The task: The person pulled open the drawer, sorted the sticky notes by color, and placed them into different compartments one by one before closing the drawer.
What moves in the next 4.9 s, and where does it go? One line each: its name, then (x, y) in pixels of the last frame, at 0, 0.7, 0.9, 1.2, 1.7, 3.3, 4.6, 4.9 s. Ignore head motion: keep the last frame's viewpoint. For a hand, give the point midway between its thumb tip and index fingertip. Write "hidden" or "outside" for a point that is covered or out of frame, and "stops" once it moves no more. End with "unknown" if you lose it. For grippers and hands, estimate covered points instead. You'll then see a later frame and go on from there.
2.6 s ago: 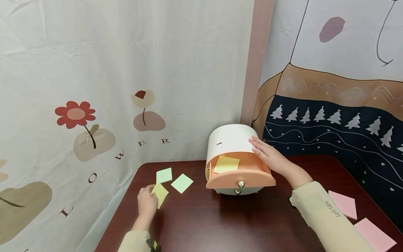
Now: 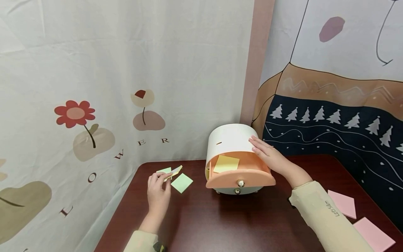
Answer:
yellow sticky note pad: (174, 173) (181, 168) (183, 167) (187, 166) (194, 166) (215, 164) (226, 163) (228, 163)
left hand: (165, 177) (172, 174) (175, 173) (178, 172) (185, 172) (205, 169) (217, 163) (219, 163)

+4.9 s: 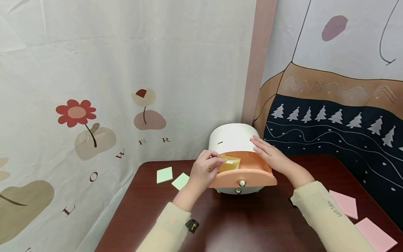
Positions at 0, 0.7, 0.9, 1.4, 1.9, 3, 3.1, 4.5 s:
left hand: (220, 162) (220, 163) (220, 163) (220, 164) (220, 162) (211, 178) (212, 178) (213, 170)

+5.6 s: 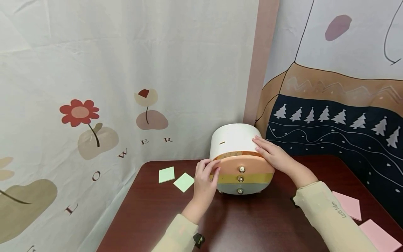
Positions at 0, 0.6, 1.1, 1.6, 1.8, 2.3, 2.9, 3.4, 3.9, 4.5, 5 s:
left hand: (215, 165) (215, 163) (215, 161) (214, 160) (214, 160) (214, 161) (215, 167) (221, 178) (231, 184) (237, 181) (239, 180)

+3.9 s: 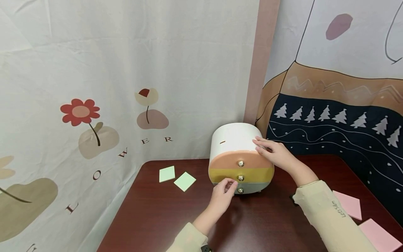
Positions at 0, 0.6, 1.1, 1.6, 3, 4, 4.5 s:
yellow drawer: (241, 176) (241, 176) (241, 176) (241, 176) (242, 182) (243, 187) (244, 188)
left hand: (232, 183) (238, 180) (239, 179) (240, 180) (241, 191) (242, 199) (243, 203)

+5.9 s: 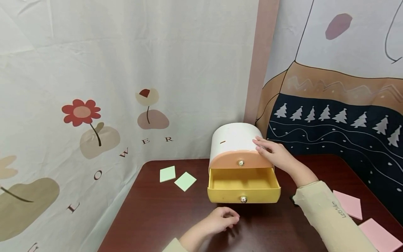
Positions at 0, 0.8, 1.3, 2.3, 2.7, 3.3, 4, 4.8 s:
left hand: (234, 221) (194, 201) (183, 186) (178, 182) (179, 181) (178, 183) (181, 182) (181, 180)

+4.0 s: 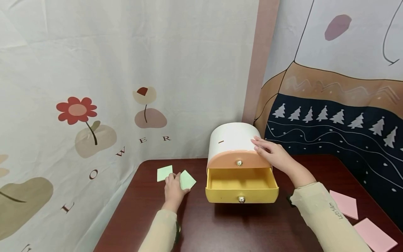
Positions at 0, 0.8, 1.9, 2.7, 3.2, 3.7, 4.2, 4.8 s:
green sticky note pad: (187, 181) (189, 183) (187, 178) (187, 171) (191, 170) (193, 171) (195, 172) (204, 176)
left hand: (179, 181) (179, 180) (178, 178) (178, 174) (180, 177) (182, 178) (183, 179) (191, 181)

